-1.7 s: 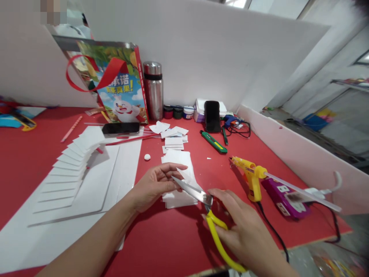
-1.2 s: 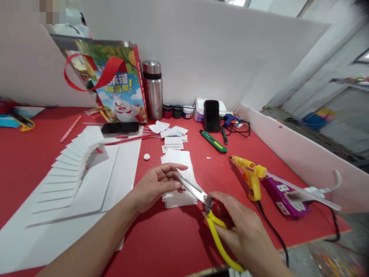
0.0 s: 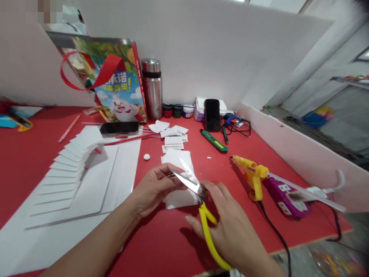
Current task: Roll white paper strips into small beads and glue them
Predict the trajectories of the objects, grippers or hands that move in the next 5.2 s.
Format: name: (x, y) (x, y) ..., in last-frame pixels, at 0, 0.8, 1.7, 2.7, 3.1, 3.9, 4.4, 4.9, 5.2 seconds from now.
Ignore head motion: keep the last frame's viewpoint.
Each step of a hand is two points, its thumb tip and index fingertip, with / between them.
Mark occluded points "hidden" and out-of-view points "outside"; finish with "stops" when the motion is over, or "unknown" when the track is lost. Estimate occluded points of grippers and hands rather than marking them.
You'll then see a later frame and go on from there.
scissors with yellow and red handles: (202, 195) (201, 197) (209, 170) (202, 184) stops
small white paper bead: (185, 175) (181, 174) (180, 170) (170, 160) (169, 161) (169, 161) (160, 154) (146, 148) (146, 153)
left hand: (166, 179)/(165, 172) (166, 177)/(164, 172) (162, 173)/(162, 166) (153, 163)/(155, 157) (153, 162)/(156, 157) (155, 164)/(155, 158) (142, 155)/(144, 149) (130, 147)/(131, 147) (128, 150)/(132, 152)
right hand: (174, 213)/(185, 184) (174, 208)/(184, 186) (195, 178)/(200, 175) (154, 161)/(156, 161) (153, 161)/(154, 160) (158, 157)/(159, 160) (169, 146)/(169, 152) stops

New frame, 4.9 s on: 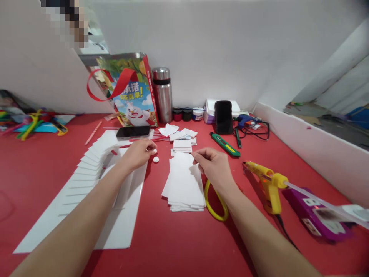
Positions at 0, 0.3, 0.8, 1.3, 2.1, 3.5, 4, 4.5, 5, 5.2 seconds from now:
thin white paper sheet: (182, 180) (182, 180) (182, 180) (182, 180) (182, 180) (183, 166) (204, 143) (194, 152) (182, 168) (181, 174)
left hand: (139, 149)/(140, 150) (138, 153)/(141, 154) (136, 152)/(140, 152) (140, 159)/(141, 152) (143, 156)/(141, 153) (152, 149)/(151, 155) (155, 148)/(157, 158) (174, 165)/(162, 134) (158, 159)/(158, 157) (159, 162)/(159, 160)
right hand: (176, 151)/(178, 157) (178, 149)/(179, 154) (178, 150)/(178, 155) (177, 152)/(177, 155) (178, 150)/(179, 154) (145, 197)/(154, 182) (206, 138)/(206, 142) (198, 138)/(197, 142) (176, 159)/(179, 135) (167, 165)/(171, 150)

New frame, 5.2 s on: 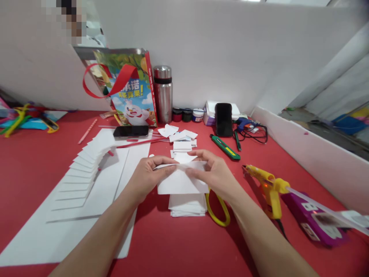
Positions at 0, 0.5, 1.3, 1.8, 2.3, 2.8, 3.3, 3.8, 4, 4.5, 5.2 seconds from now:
thin white paper sheet: (183, 178) (183, 174) (189, 182) (188, 185) (186, 187) (187, 189) (194, 189) (195, 185) (194, 184) (195, 185) (194, 191)
left hand: (161, 165)/(161, 163) (154, 158)/(155, 159) (154, 160)/(157, 156) (149, 162)/(155, 163) (159, 164)/(156, 163) (161, 165)/(158, 167) (162, 168)/(163, 165) (158, 168)/(164, 164) (156, 169)/(163, 165) (160, 169)/(161, 167) (163, 172)/(164, 168)
right hand: (170, 169)/(173, 153) (174, 164)/(176, 168) (174, 166)/(168, 157) (177, 163)/(174, 163) (178, 169)/(170, 171) (164, 172)/(165, 168) (170, 171)/(167, 167) (174, 171)/(169, 164) (178, 172)/(168, 167) (185, 172)/(172, 171) (165, 176)/(164, 178)

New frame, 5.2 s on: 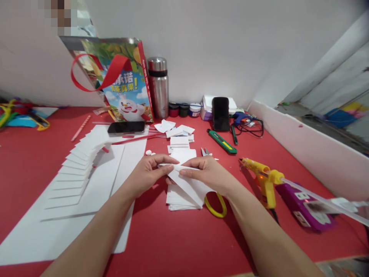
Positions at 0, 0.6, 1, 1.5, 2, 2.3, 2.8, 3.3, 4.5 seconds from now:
thin white paper sheet: (191, 184) (191, 184) (191, 182) (190, 177) (189, 172) (189, 172) (196, 185) (184, 174) (196, 187)
left hand: (160, 166)/(161, 162) (159, 165)/(161, 162) (161, 165)/(163, 163) (158, 163)/(161, 159) (153, 160)/(157, 155) (152, 159)/(155, 157) (157, 166)/(159, 166) stops
right hand: (162, 171)/(161, 173) (163, 171)/(160, 165) (165, 169)/(162, 164) (168, 166)/(163, 161) (171, 163)/(164, 157) (175, 166)/(164, 160) (181, 150)/(176, 153) (168, 172)/(163, 168) (163, 171)/(160, 170)

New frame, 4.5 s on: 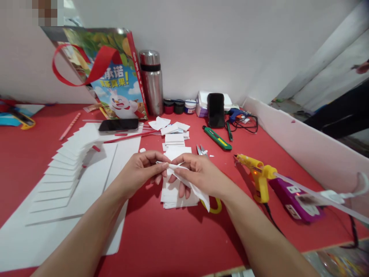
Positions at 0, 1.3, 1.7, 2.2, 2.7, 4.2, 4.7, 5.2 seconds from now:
thin white paper sheet: (190, 184) (199, 196) (205, 195) (199, 194) (174, 171) (201, 198) (201, 197) (195, 197)
left hand: (153, 164)/(152, 163) (156, 166)/(151, 177) (156, 169)/(156, 178) (155, 170)/(158, 173) (157, 167)/(154, 178) (156, 166)/(154, 172) (156, 163)/(162, 170) (154, 166)/(159, 156)
right hand: (157, 169)/(154, 168) (152, 172)/(156, 180) (157, 169)/(162, 178) (160, 165)/(164, 172) (161, 171)/(162, 178) (159, 164)/(161, 172) (160, 161)/(160, 170) (159, 160)/(162, 175)

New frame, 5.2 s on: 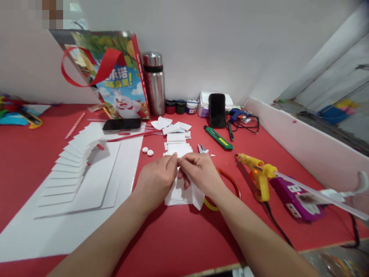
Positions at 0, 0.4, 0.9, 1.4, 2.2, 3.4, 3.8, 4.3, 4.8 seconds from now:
thin white paper sheet: (196, 194) (202, 195) (200, 198) (202, 191) (203, 199) (200, 182) (191, 184) (182, 179) (183, 175)
left hand: (156, 164)/(161, 154) (157, 168)/(164, 154) (162, 166)/(168, 157) (159, 163)/(164, 163) (160, 165)/(165, 170) (159, 159)/(162, 159) (159, 159)/(162, 159) (158, 162)/(163, 161) (161, 160)/(165, 158)
right hand: (161, 158)/(164, 173) (161, 159)/(164, 175) (163, 161)/(167, 173) (161, 160)/(162, 170) (165, 163)/(168, 173) (160, 159)/(164, 168) (160, 158)/(162, 168) (163, 161)/(162, 168) (165, 159)/(163, 164)

